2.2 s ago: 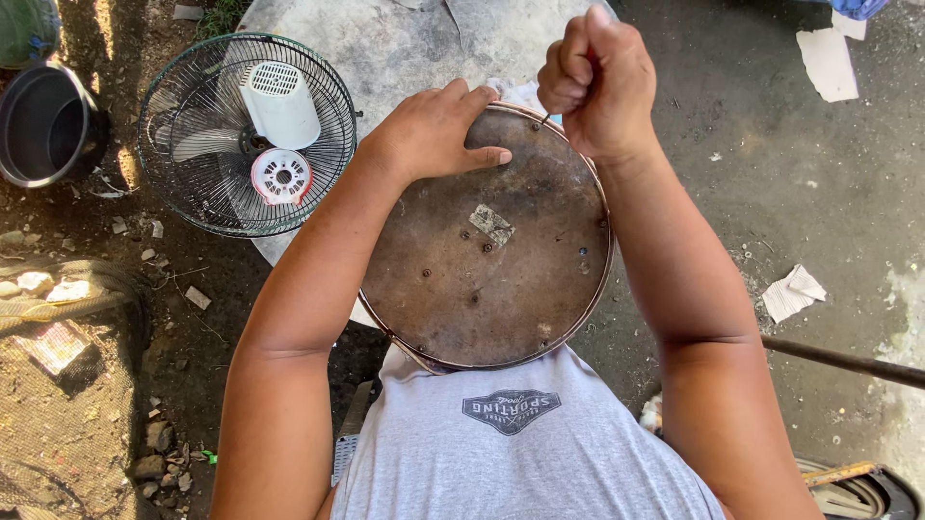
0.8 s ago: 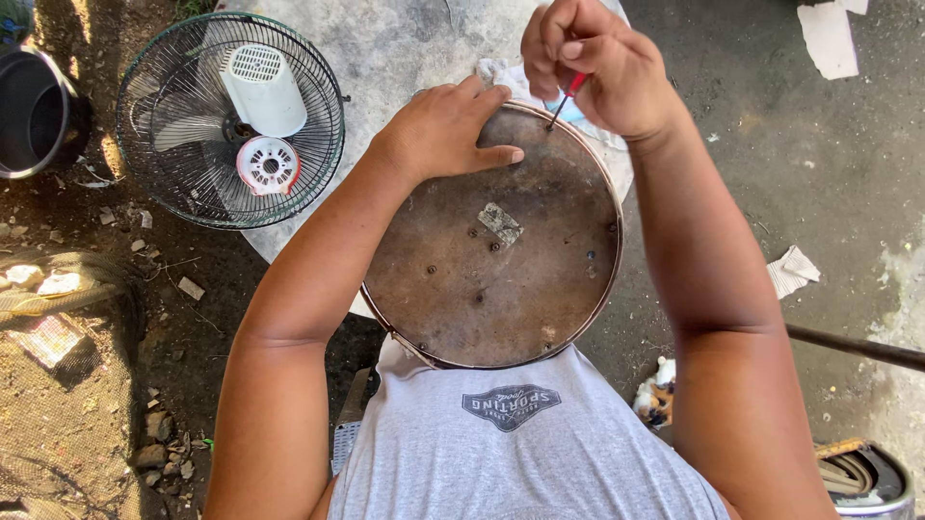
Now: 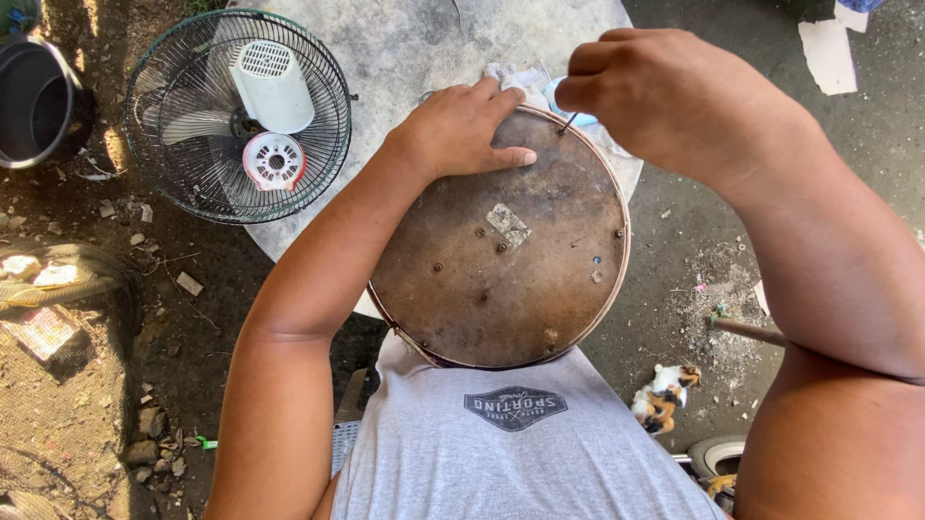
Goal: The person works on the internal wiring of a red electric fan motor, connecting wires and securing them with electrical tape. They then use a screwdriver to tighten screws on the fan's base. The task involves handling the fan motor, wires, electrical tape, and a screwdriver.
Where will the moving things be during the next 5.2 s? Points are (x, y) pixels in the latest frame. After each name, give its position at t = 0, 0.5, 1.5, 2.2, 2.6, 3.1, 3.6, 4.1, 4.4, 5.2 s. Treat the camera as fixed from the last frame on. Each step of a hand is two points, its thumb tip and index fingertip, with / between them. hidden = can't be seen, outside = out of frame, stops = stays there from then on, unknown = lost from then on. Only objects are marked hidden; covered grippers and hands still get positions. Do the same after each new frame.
red-handled screwdriver: (577, 113) (620, 89) (671, 217) (669, 214) (670, 216) (665, 220) (635, 227) (639, 230) (684, 234) (668, 247)
left hand: (533, 161)/(514, 91) (531, 160)/(514, 88) (520, 156)/(504, 84) (520, 159)/(501, 85) (520, 159)/(502, 84) (520, 159)/(501, 86) (523, 160)/(507, 85) (524, 160)/(508, 86) (508, 152)/(496, 77) (505, 151)/(490, 75)
right hand: (605, 111)/(574, 106) (636, 69)/(639, 79) (686, 228)/(683, 212) (681, 235)/(680, 214) (681, 235)/(679, 216) (676, 237)/(678, 221) (635, 225)/(686, 234) (676, 245)/(638, 222) (702, 255)/(691, 228) (681, 268)/(669, 241)

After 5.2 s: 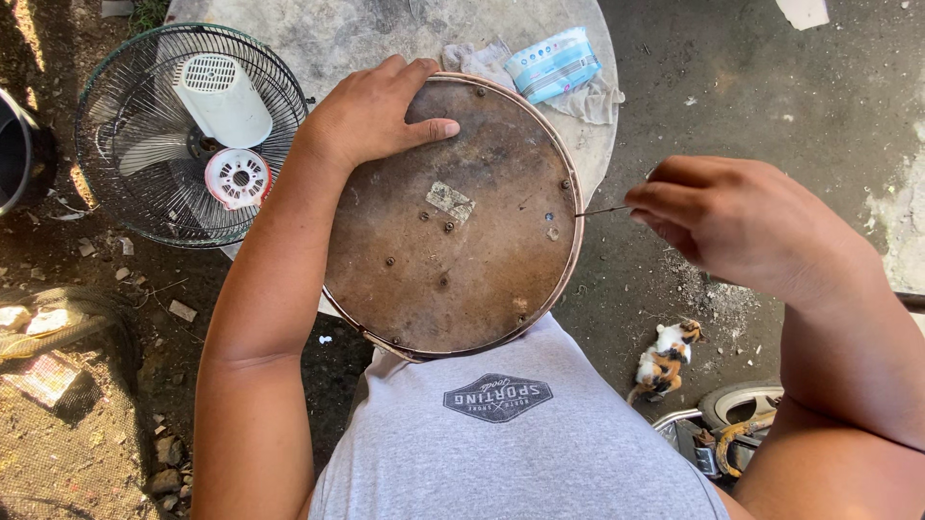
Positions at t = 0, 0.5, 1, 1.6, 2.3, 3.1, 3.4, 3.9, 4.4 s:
red-handled screwdriver: (626, 208) (590, 216) (608, 211) (619, 211) (608, 220) (630, 216) (654, 210) (632, 203) (618, 202)
right hand: (642, 227)/(626, 202) (638, 235)/(606, 214) (617, 228)/(608, 206) (623, 212)/(613, 216) (615, 223)/(600, 221) (633, 221)/(636, 211) (657, 212)/(661, 206) (639, 208)/(640, 201) (622, 217)/(622, 203)

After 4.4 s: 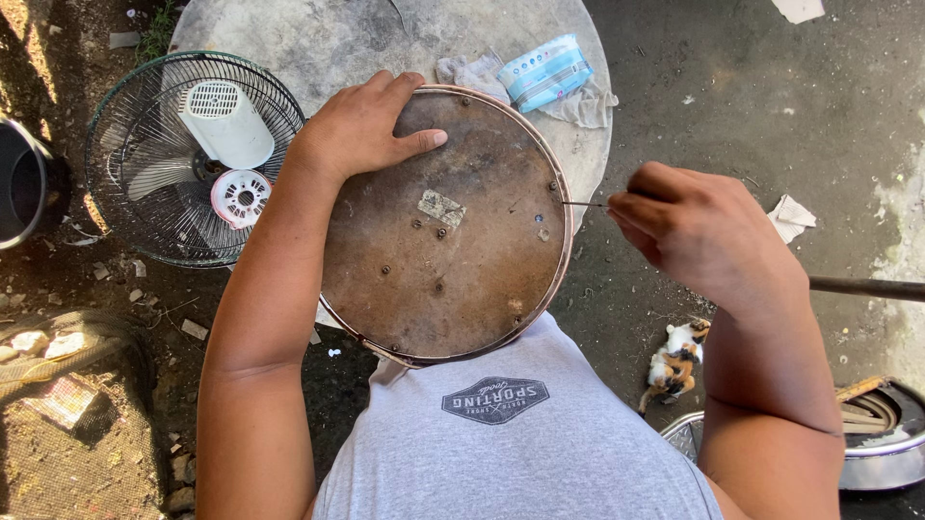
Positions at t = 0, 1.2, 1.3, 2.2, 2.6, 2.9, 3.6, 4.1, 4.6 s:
red-handled screwdriver: (608, 207) (593, 208) (595, 211) (580, 207) (580, 213) (581, 208) (589, 187) (628, 173) (605, 147)
right hand: (613, 221)/(612, 207) (597, 210)/(592, 211) (600, 210)/(592, 209) (583, 204)/(581, 201) (582, 206)/(578, 205) (586, 210)/(584, 207) (591, 187)/(596, 183) (636, 169)/(637, 162) (609, 144)/(615, 140)

